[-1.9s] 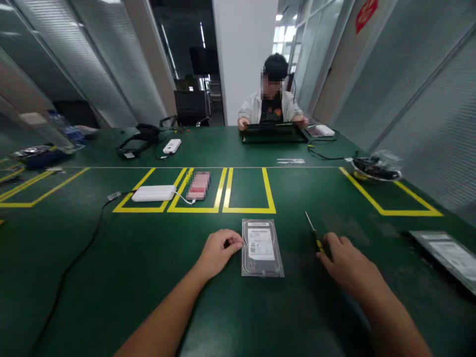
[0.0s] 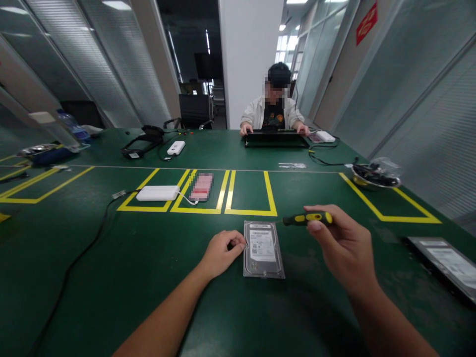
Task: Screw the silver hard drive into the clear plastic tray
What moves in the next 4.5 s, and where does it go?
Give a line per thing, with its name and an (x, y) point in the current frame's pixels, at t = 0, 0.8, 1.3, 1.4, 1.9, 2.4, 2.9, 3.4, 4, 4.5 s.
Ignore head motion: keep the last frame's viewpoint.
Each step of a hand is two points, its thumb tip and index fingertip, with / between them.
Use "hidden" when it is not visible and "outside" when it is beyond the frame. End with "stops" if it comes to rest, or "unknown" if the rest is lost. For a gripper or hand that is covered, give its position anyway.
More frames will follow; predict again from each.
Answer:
black and yellow screwdriver: (297, 220) (254, 227) (252, 227) (253, 227) (251, 226) (249, 229) stops
right hand: (309, 219)/(304, 210) (258, 223)/(257, 214) (256, 223)/(257, 214) (256, 223)/(257, 214) (251, 228)/(250, 217) (252, 226)/(244, 217) (252, 220)/(244, 215) (253, 222)/(241, 211) (249, 224)/(242, 218) (249, 222)/(245, 217)

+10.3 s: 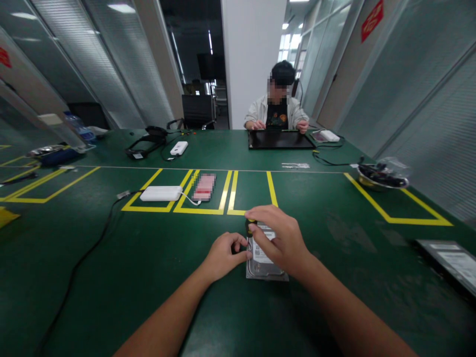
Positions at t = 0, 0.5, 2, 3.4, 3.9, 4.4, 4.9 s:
black and yellow screwdriver: (250, 229) (250, 230) (321, 244) stops
left hand: (251, 253)/(243, 250) (251, 253)/(245, 248) (269, 291)/(274, 253) stops
right hand: (254, 227)/(246, 220) (253, 227)/(247, 215) (317, 252)/(319, 250) unknown

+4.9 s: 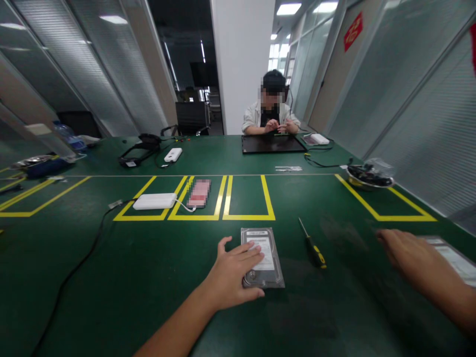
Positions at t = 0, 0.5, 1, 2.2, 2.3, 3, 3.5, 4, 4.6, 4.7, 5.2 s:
left hand: (265, 298)/(267, 259) (264, 297)/(267, 258) (268, 300)/(268, 258) (265, 277)/(269, 278) (263, 276)/(268, 277) (258, 263)/(263, 260) (257, 264)/(260, 264) (263, 263)/(263, 267) (266, 260)/(270, 262) (264, 261)/(270, 262) (265, 256)/(269, 257)
right hand: (380, 246)/(377, 239) (299, 246)/(296, 250) (279, 255)/(279, 261) (270, 275)/(271, 285) (270, 274)/(268, 282) (271, 274)/(258, 261) (272, 280)/(265, 284) (265, 292)/(263, 296) (267, 291)/(267, 292) (268, 291)/(267, 285) (267, 283)/(264, 279)

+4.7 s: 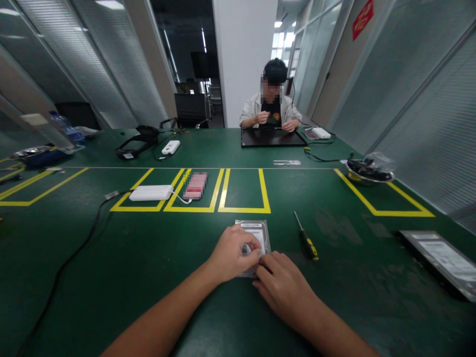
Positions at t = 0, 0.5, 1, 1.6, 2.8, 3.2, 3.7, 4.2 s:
left hand: (255, 252)/(260, 253) (256, 247)/(260, 248) (260, 246)/(264, 247) (269, 242)/(270, 244) (271, 242)/(268, 247) (270, 243)/(267, 248) stops

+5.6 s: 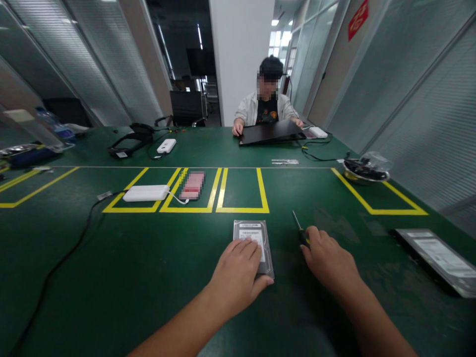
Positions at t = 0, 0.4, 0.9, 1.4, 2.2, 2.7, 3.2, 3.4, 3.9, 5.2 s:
black and yellow screwdriver: (303, 235) (303, 235) (304, 227) (309, 230) (296, 240) (295, 249) (292, 247) (292, 247) (292, 246) (289, 235)
left hand: (273, 279)/(266, 250) (272, 278)/(266, 250) (266, 286)/(264, 249) (263, 285)/(265, 250) stops
right hand: (306, 244)/(308, 238) (305, 246)/(305, 237) (305, 232)/(308, 224) (311, 231)/(317, 219) (299, 244)/(307, 230) (299, 251)/(305, 233) (293, 250)/(297, 233) (294, 249)/(297, 233) (294, 249)/(299, 231) (291, 235)/(301, 215)

